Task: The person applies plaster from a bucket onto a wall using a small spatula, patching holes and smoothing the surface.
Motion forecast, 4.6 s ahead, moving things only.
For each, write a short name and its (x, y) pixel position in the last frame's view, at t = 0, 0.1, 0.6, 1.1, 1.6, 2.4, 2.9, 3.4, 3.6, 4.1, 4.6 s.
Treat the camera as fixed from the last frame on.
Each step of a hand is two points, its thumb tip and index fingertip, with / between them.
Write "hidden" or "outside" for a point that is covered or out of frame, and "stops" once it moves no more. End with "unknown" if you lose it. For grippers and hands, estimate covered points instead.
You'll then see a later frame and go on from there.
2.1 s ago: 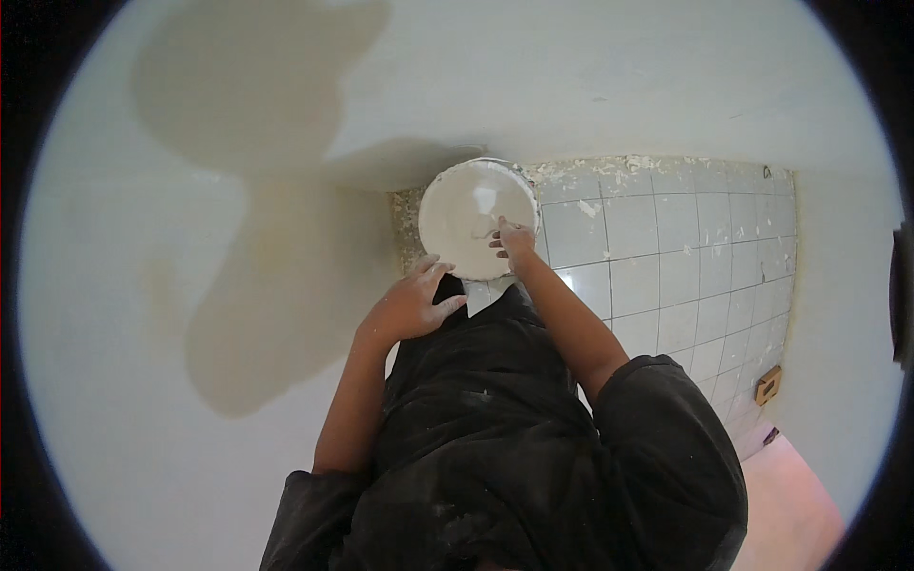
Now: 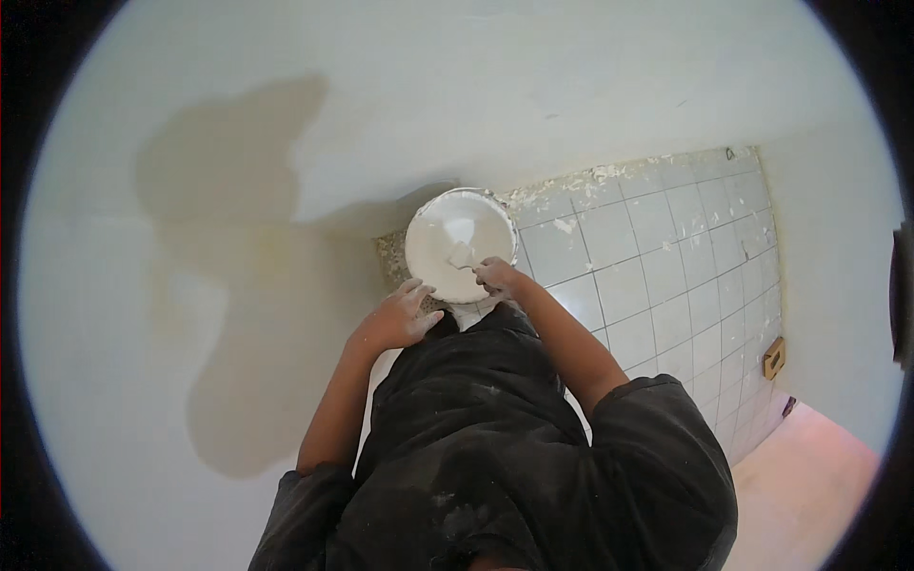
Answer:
flat paintbrush coated in white: (470, 264) (481, 256) (508, 250) (506, 250) (509, 246) (518, 257) (528, 253) (508, 240) (505, 218) (509, 217) (515, 215)
left hand: (440, 316)/(428, 289) (450, 312)/(437, 285) (504, 304)/(488, 283) (524, 304)/(512, 286) (517, 308)/(503, 287) (528, 321)/(512, 300) (534, 326)/(518, 306) (554, 316)/(535, 295) (564, 319)/(544, 288) (537, 331)/(519, 287) (506, 316)/(486, 272)
right hand: (472, 269)/(470, 275) (487, 264)/(490, 267) (523, 266)/(524, 262) (530, 265)/(528, 259) (524, 259)/(531, 258) (528, 268)/(535, 265) (530, 264)/(535, 266) (528, 246)/(530, 260) (531, 227)/(532, 241) (540, 234)/(534, 225) (536, 224)/(530, 212)

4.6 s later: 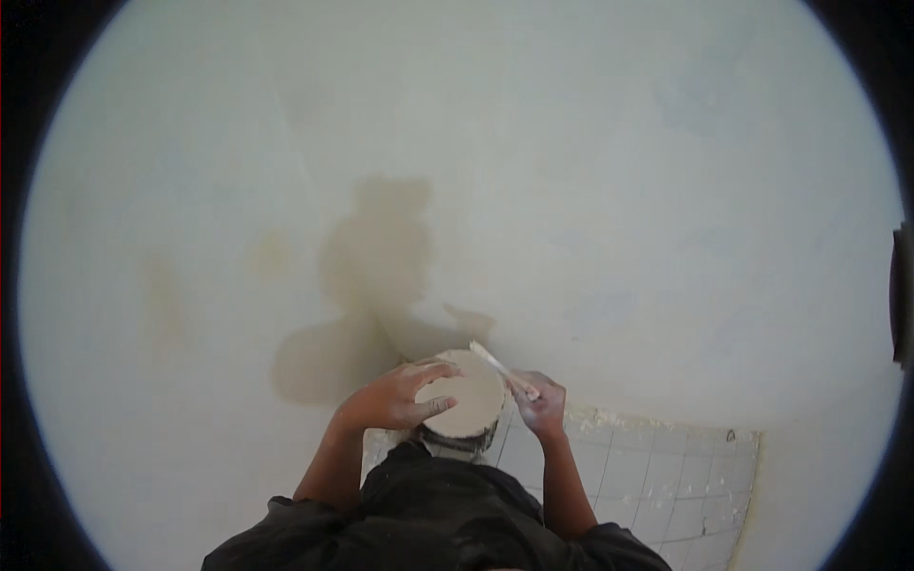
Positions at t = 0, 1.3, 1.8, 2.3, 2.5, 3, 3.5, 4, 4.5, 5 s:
flat paintbrush coated in white: (501, 368) (498, 98) (497, 105) (501, 154) (514, 54) (520, 106) (504, 18) (484, 65) (486, 0) (511, 132)
left hand: (453, 401)/(459, 373) (381, 270)/(387, 245) (419, 260)/(426, 238) (401, 258)/(409, 235) (395, 257)/(404, 235) (398, 284)/(403, 259) (405, 251)/(416, 223) (366, 201)/(373, 170) (371, 213)/(380, 183) (384, 234)/(394, 205)
right hand: (511, 383)/(512, 371) (500, 163)/(478, 127) (504, 162)/(490, 137) (512, 187)/(510, 171) (533, 66)/(532, 57) (545, 163)/(517, 130) (538, 31)/(521, 23) (507, 114)/(478, 90) (512, 10)/(496, 2) (535, 185)/(512, 150)

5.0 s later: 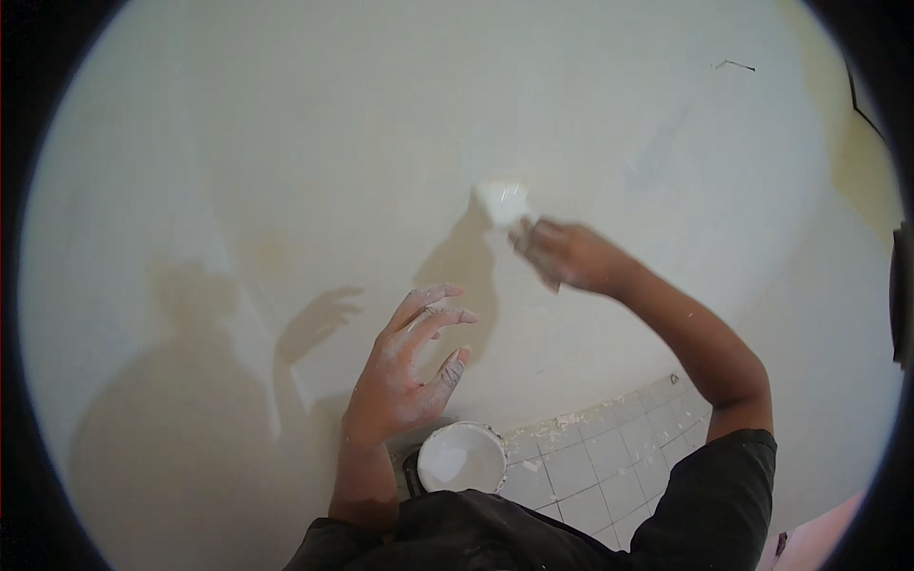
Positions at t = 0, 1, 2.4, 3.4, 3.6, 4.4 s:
flat paintbrush coated in white: (511, 217) (550, 232) (542, 163) (550, 249) (595, 133) (542, 165)
left hand: (462, 354)/(473, 323) (476, 348)/(490, 309) (482, 301)/(518, 234) (496, 372)/(511, 341) (513, 384)/(529, 354) (509, 383)/(525, 351)
right hand: (541, 263)/(520, 236) (570, 256)/(556, 245) (561, 193)/(544, 177) (567, 263)/(553, 250) (613, 130)/(602, 120) (567, 178)/(550, 172)

